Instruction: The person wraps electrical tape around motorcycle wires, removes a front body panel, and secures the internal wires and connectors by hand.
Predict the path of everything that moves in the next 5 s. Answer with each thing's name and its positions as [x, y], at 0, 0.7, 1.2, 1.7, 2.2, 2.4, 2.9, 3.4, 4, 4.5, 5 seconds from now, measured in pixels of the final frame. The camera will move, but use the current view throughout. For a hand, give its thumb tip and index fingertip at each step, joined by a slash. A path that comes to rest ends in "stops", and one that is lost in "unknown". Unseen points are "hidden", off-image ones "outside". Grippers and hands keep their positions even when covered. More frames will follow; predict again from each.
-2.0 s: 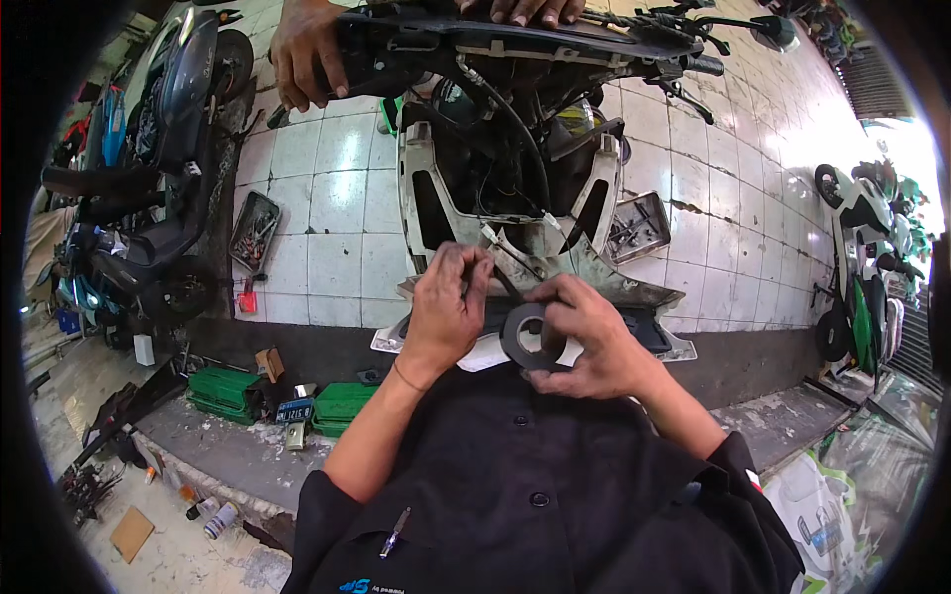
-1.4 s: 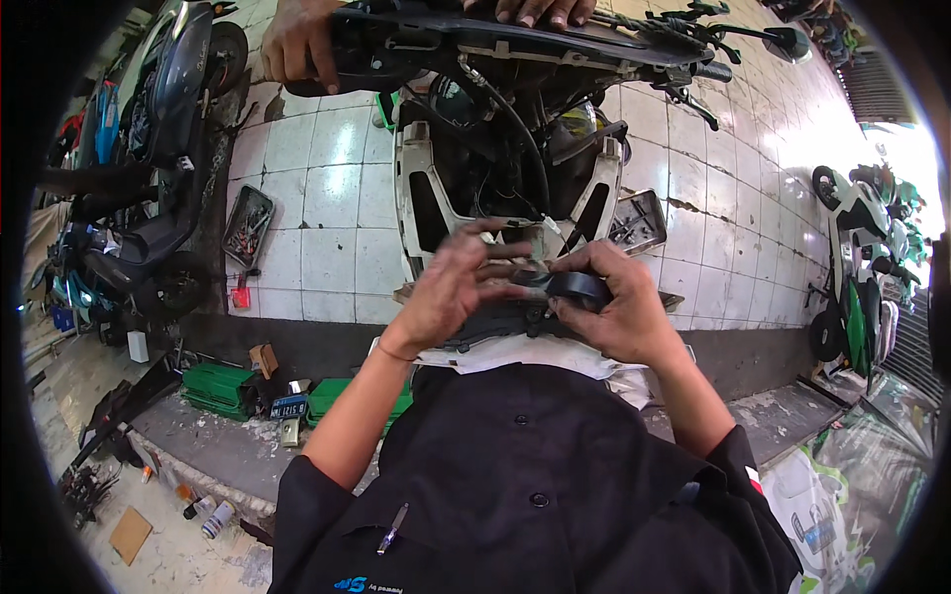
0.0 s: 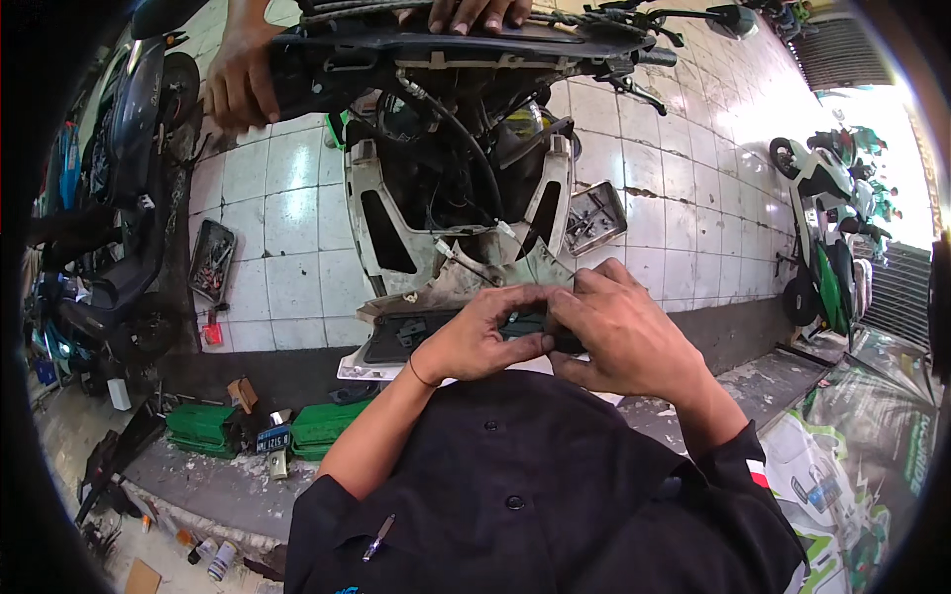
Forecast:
black electrical tape roll: [526, 322] [525, 331] [501, 315] [457, 314] [438, 324] [430, 324] [387, 294] [446, 312] [487, 320] stops
strip of black electrical tape: hidden hidden hidden hidden hidden hidden hidden hidden [536, 227] [522, 231] [510, 221]
left hand: [553, 342]/[568, 294] [520, 339]/[533, 317] [518, 318]/[503, 322] [498, 302]/[489, 314] [485, 325]/[460, 316] [475, 321]/[449, 314] [406, 276]/[388, 291] [477, 304]/[464, 296] [501, 255]/[488, 238] [473, 230]/[483, 205] [475, 230]/[477, 212]
right hand: [563, 349]/[558, 305] [567, 343]/[568, 300] [544, 343]/[547, 299] [522, 327]/[532, 293] [491, 336]/[516, 313] [492, 342]/[517, 319] [570, 382]/[606, 360] [488, 298]/[487, 284] [550, 211]/[551, 215] [519, 189]/[513, 186] [511, 194]/[503, 192]

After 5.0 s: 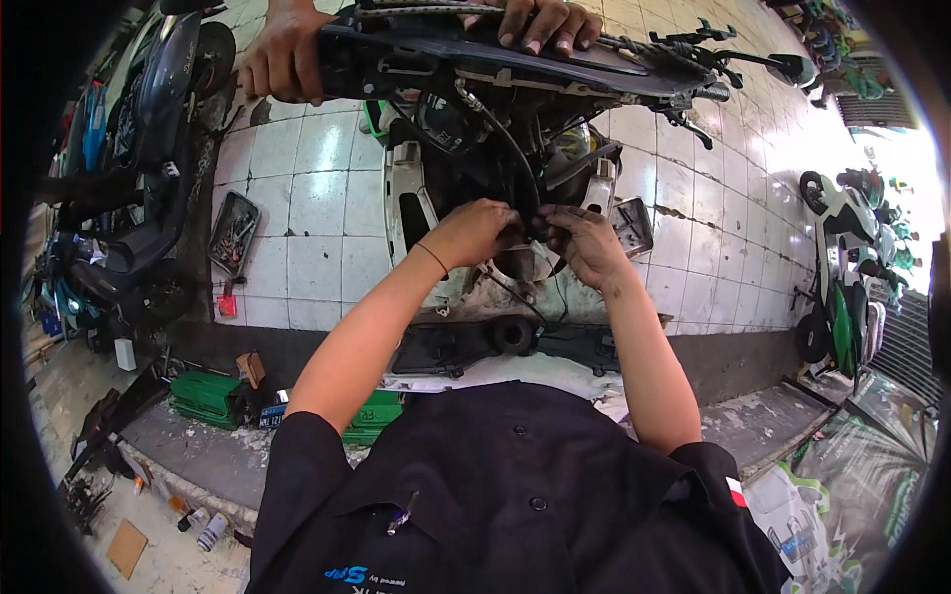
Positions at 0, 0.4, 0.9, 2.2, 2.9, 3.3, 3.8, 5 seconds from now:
strip of black electrical tape: [547, 238] [534, 230] [548, 230] [563, 254] hidden hidden hidden hidden
left hand: [510, 241]/[513, 222] [503, 238]/[513, 215] [515, 233]/[527, 220] [528, 229]/[530, 209] [520, 222]/[528, 214] [525, 222]/[530, 215] [512, 224]/[519, 210] [507, 221]/[519, 200]
right hand: [551, 211]/[543, 207] [547, 214]/[537, 208] [560, 211]/[566, 206] [566, 210]/[575, 212] [559, 221]/[569, 213] [540, 266]/[541, 237] [528, 254]/[531, 248] [534, 209]/[539, 206]

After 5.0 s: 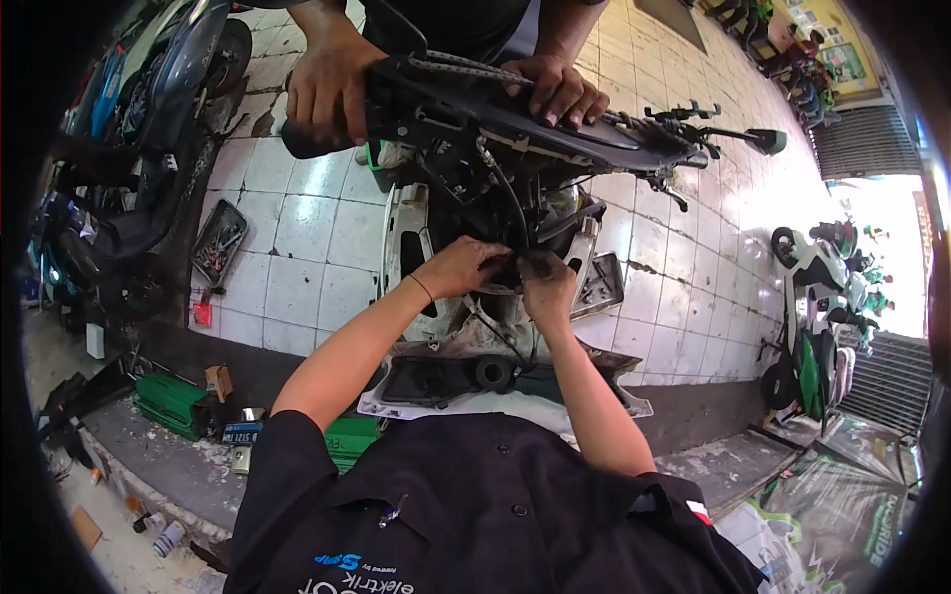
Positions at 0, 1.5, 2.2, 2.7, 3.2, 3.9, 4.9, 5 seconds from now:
left hand: [496, 267]/[509, 248] [514, 278]/[513, 257] [513, 262]/[516, 255] [500, 267]/[502, 262] [492, 279]/[496, 273] [498, 278]/[503, 259] [494, 272]/[496, 260] [494, 271]/[496, 259]

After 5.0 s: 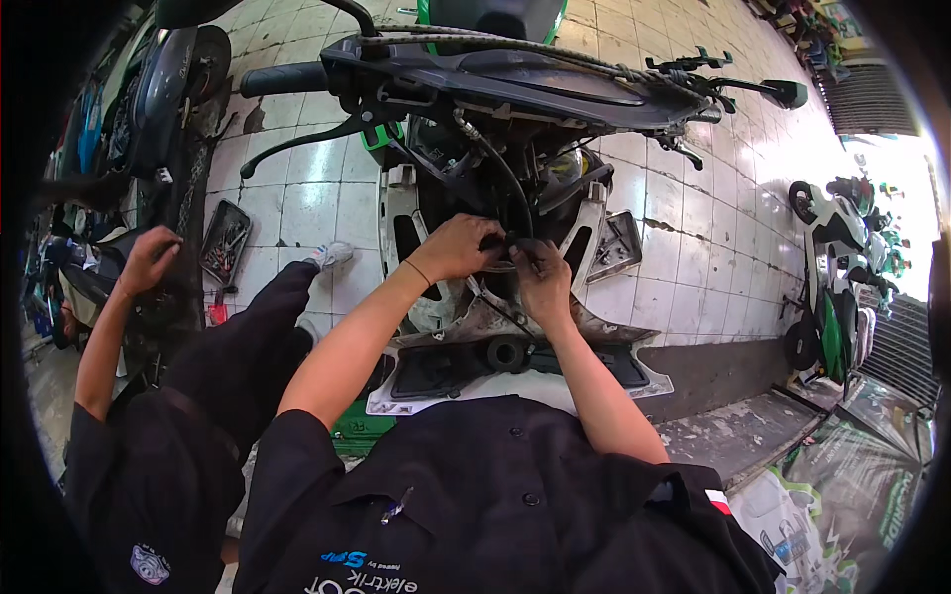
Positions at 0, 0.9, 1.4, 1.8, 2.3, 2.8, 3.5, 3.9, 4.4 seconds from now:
left hand: [498, 246]/[499, 233] [493, 258]/[502, 253] [499, 250]/[507, 231] [507, 242]/[513, 221] [498, 252]/[500, 241] [502, 257]/[505, 242] [496, 242]/[497, 232] stops

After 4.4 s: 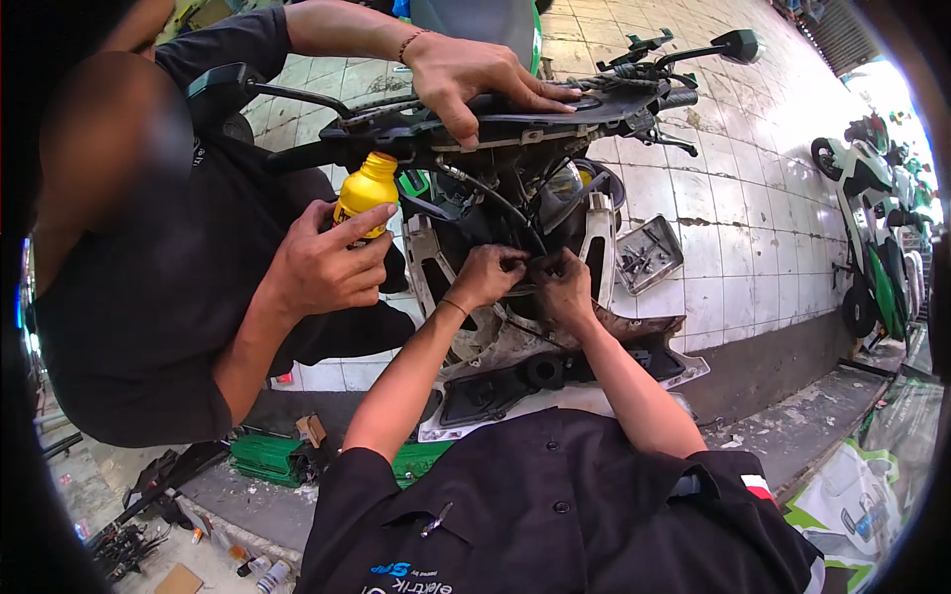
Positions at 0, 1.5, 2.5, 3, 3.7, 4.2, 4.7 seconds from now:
left hand: [524, 262]/[524, 252] [522, 257]/[522, 252] [518, 275]/[523, 263] [523, 273]/[526, 257] [526, 273]/[526, 260] [529, 274]/[533, 260] [410, 391]/[399, 369]
right hand: [536, 266]/[541, 261] [537, 266]/[533, 259] [531, 265]/[536, 266] [531, 260]/[537, 257] [541, 259]/[543, 260] [547, 262]/[547, 258] [712, 335]/[710, 304]

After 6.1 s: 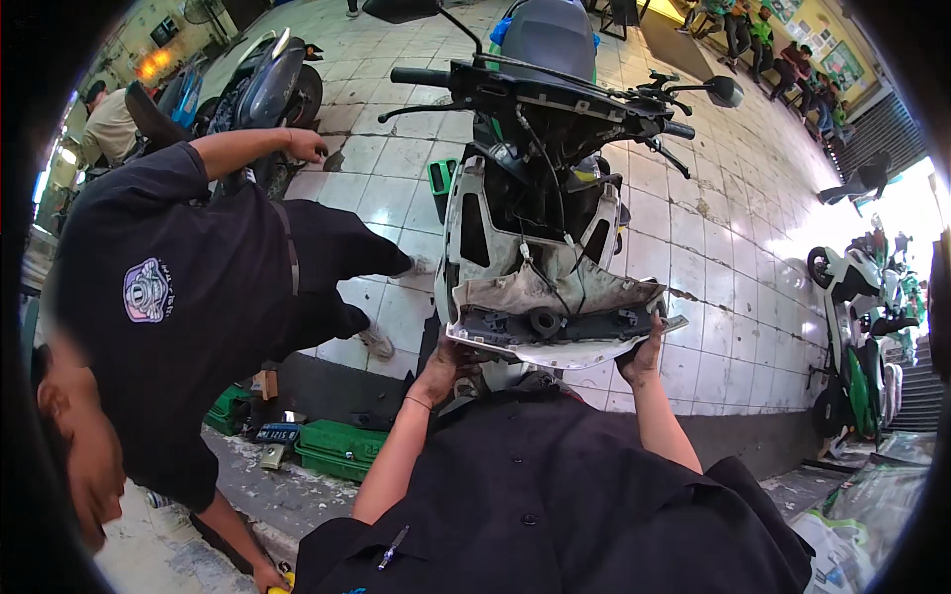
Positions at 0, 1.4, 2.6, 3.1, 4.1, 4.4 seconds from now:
white scooter front body panel: [544, 294] [554, 292] [553, 266] stops
left hand: [441, 326]/[473, 325] [416, 238]/[418, 238] [539, 239]/[527, 233] [535, 227]/[520, 231] [522, 230]/[512, 227] [519, 223]/[509, 218]
right hand: [654, 309]/[630, 297] [676, 301]/[654, 289] [556, 234]/[556, 239] [551, 242]/[548, 243] [549, 228]/[550, 230] [539, 233]/[544, 229]

